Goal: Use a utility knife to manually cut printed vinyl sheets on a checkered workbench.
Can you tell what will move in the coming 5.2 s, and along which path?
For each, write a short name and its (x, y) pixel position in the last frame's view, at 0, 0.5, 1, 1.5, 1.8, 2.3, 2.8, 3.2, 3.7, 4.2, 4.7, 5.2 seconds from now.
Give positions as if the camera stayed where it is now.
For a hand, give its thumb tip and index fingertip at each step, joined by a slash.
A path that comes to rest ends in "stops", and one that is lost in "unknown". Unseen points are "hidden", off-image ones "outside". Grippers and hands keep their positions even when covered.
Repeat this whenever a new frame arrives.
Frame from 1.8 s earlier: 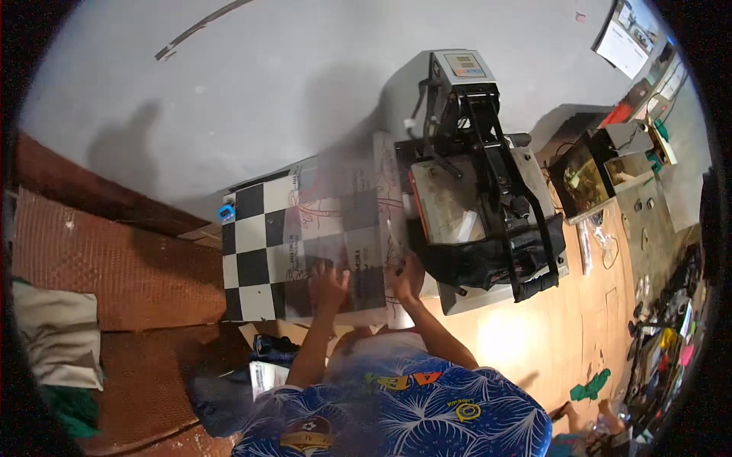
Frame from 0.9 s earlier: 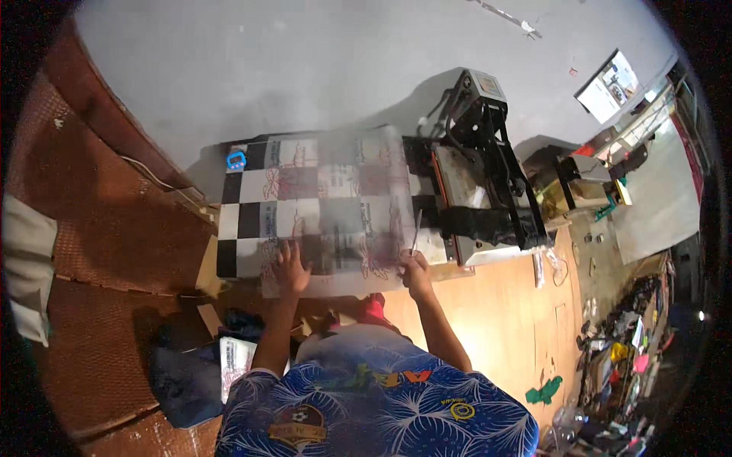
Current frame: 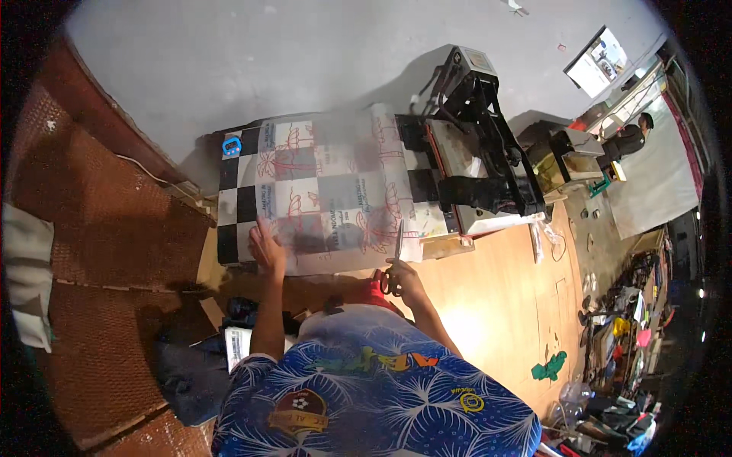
black-handled scissors: (396, 258) (387, 259) (402, 276) (372, 292) (367, 299) (363, 283) (364, 282) (364, 283) (364, 282) (362, 281) (361, 275) (360, 272)
left hand: (277, 236)/(261, 218) (348, 288)/(347, 282) (330, 268)/(335, 264) (335, 259)/(336, 258) (343, 258)/(342, 258) (348, 264)/(347, 264) stops
right hand: (393, 268)/(387, 261) (388, 262)/(381, 261) (400, 294)/(397, 283) (375, 309)/(370, 297) (365, 308)/(361, 301) (362, 288)/(356, 281) (362, 287)/(358, 279) (361, 290)/(359, 282) (358, 289)/(359, 280) (357, 288)/(357, 279) (357, 283)/(356, 274) (356, 279)/(355, 274)

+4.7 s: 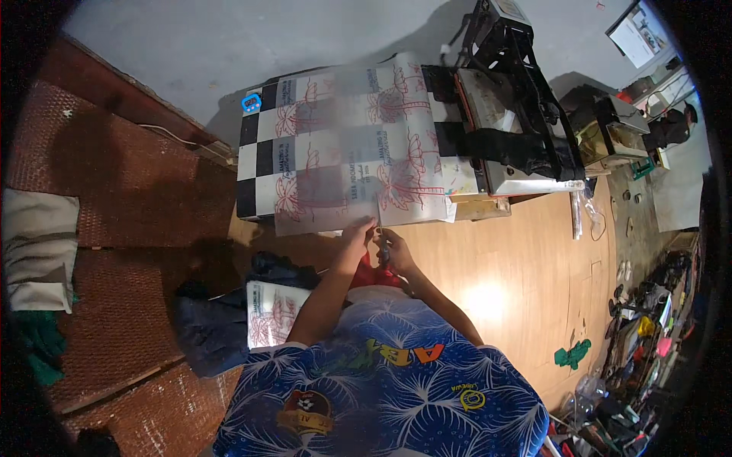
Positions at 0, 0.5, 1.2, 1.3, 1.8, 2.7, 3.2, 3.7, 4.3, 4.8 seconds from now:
black-handled scissors: (381, 232) (380, 229) (379, 219) (379, 218) (379, 209) (379, 215) (380, 212) (380, 208) (379, 197) (378, 189)
left hand: (372, 220)/(373, 221) (372, 220)/(372, 221) (368, 220)/(370, 220) (367, 218)/(368, 218) (365, 216)/(368, 218) (346, 177)/(334, 154) (346, 178)/(334, 154) (348, 178)/(334, 155) (347, 179)/(334, 155) (345, 183)/(333, 156)
right hand: (376, 239)/(376, 231) (376, 236)/(375, 230) (374, 226)/(374, 221) (374, 225)/(374, 218) (372, 214)/(373, 213) (372, 222)/(374, 216) (372, 219)/(376, 216) (372, 212)/(377, 210) (372, 203)/(377, 200) (372, 197)/(375, 189)

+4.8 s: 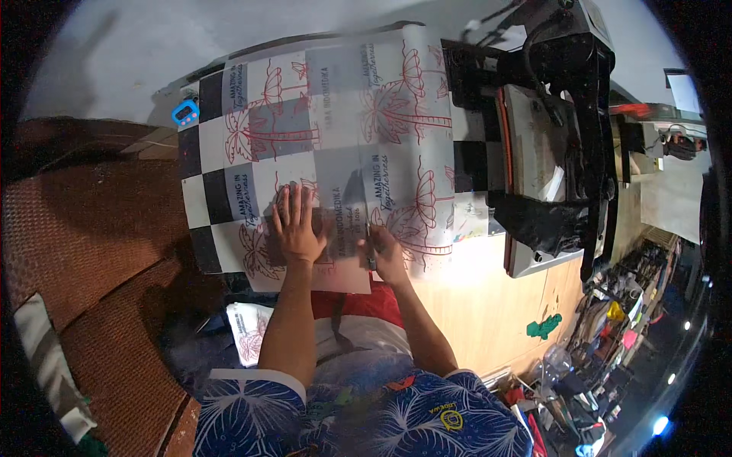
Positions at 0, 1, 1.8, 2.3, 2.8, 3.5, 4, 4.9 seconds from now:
black-handled scissors: (369, 232) (373, 225) (369, 208) (368, 196) (370, 198) (369, 193) (369, 185) (366, 163)
left hand: (327, 222)/(308, 189) (325, 221)/(310, 190) (326, 219)/(309, 191) (327, 223)/(311, 191) (336, 151)/(320, 124) stops
right hand: (363, 246)/(366, 230) (367, 236)/(370, 227) (363, 215)/(360, 211) (361, 204)/(361, 199) (361, 209)/(363, 197) (356, 202)/(363, 192) (356, 192)/(362, 188) (356, 169)/(362, 166)

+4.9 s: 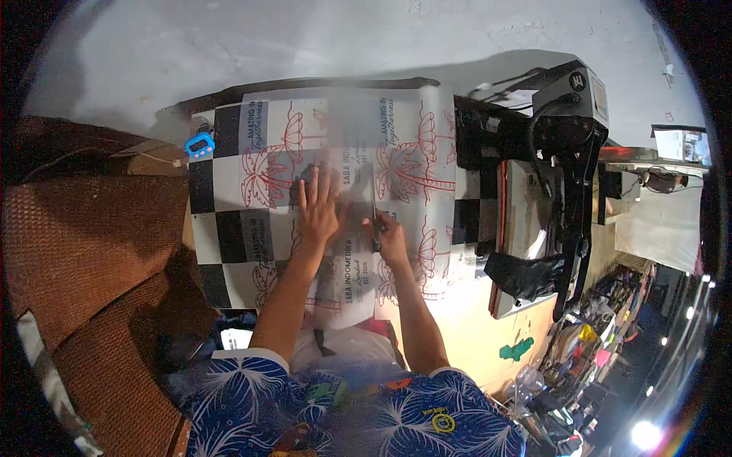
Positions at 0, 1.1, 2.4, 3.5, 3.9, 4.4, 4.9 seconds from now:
black-handled scissors: (375, 215) (374, 176) (380, 131) (382, 143) (377, 122) stops
right hand: (366, 221)/(370, 217) (363, 183)/(367, 184) (370, 133)/(373, 140) (380, 141)/(373, 152) (372, 120)/(368, 128) (372, 123)/(370, 131) (371, 127)/(369, 129)

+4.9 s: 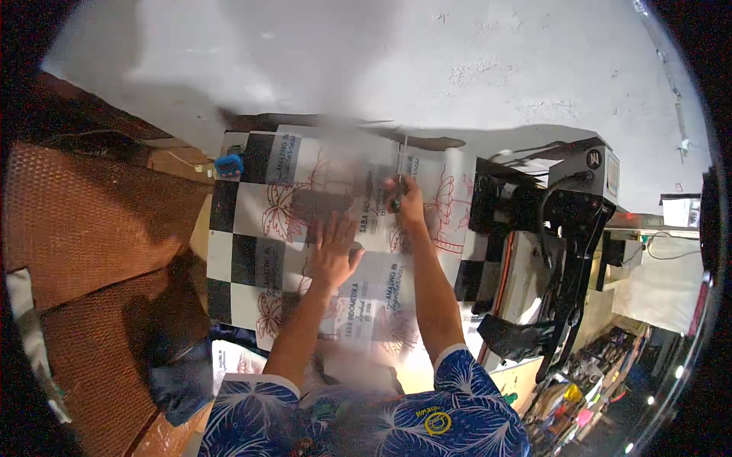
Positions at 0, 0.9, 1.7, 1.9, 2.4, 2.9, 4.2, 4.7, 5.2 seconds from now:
black-handled scissors: (400, 179) (450, 310) (446, 309) (432, 311) (428, 326) (418, 343) (369, 366) (346, 382) (301, 389)
translucent sheet with two palm prints: (324, 242) (324, 242) (326, 245) (325, 244) (325, 224) (312, 265) (295, 403) (298, 407) (262, 437)
left hand: (363, 251)/(355, 223) (361, 243)/(355, 219) (326, 255)/(317, 238) (289, 286)/(255, 272) (278, 299)/(243, 288) (260, 319)/(258, 316) (283, 423)/(283, 414) (292, 447)/(291, 438) outside
right hand: (394, 180)/(392, 181) (431, 320)/(451, 316) (444, 313)/(453, 307) (430, 314)/(442, 306) (425, 342)/(433, 333) (409, 358)/(422, 346) (366, 370)/(364, 361) (338, 384)/(341, 385) (301, 396)/(300, 387)

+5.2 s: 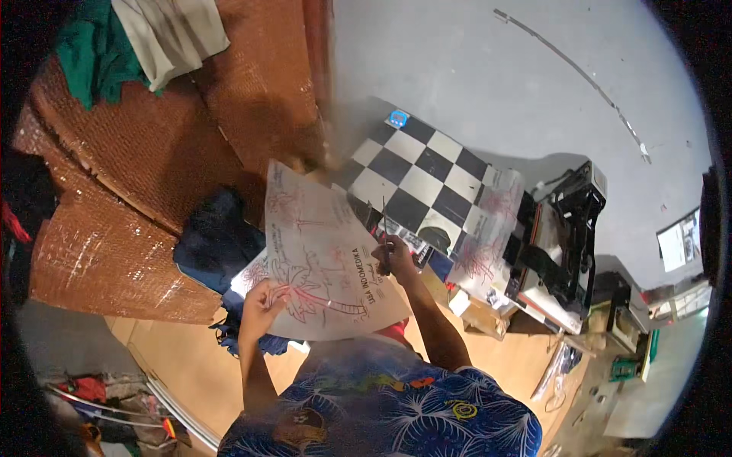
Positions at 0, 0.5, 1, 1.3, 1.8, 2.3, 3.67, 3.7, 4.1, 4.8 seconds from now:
black-handled scissors: (385, 240) (434, 213) (475, 232) (472, 248) (450, 253) (455, 261) (442, 270) (442, 270) (437, 268) (437, 265)
translucent sheet with two palm prints: (324, 257) (357, 209) (429, 197) (454, 195) (445, 216) (446, 218) (412, 227) stops
left hand: (291, 301)/(288, 288) (322, 306)/(311, 288) (392, 200)/(392, 197) (425, 176)/(426, 159) (448, 281)/(446, 285) (429, 234)/(427, 230) (374, 259)/(374, 253) (374, 261)/(374, 255) (386, 256)/(387, 250) (414, 260)/(403, 252)
right hand: (381, 246)/(383, 242) (431, 213)/(428, 220) (479, 232)/(471, 235) (463, 251)/(468, 249) (447, 246)/(447, 244) (452, 253)/(449, 254) (442, 270)/(434, 274) (441, 270)/(434, 274) (435, 272)/(430, 274) (434, 271)/(429, 270)

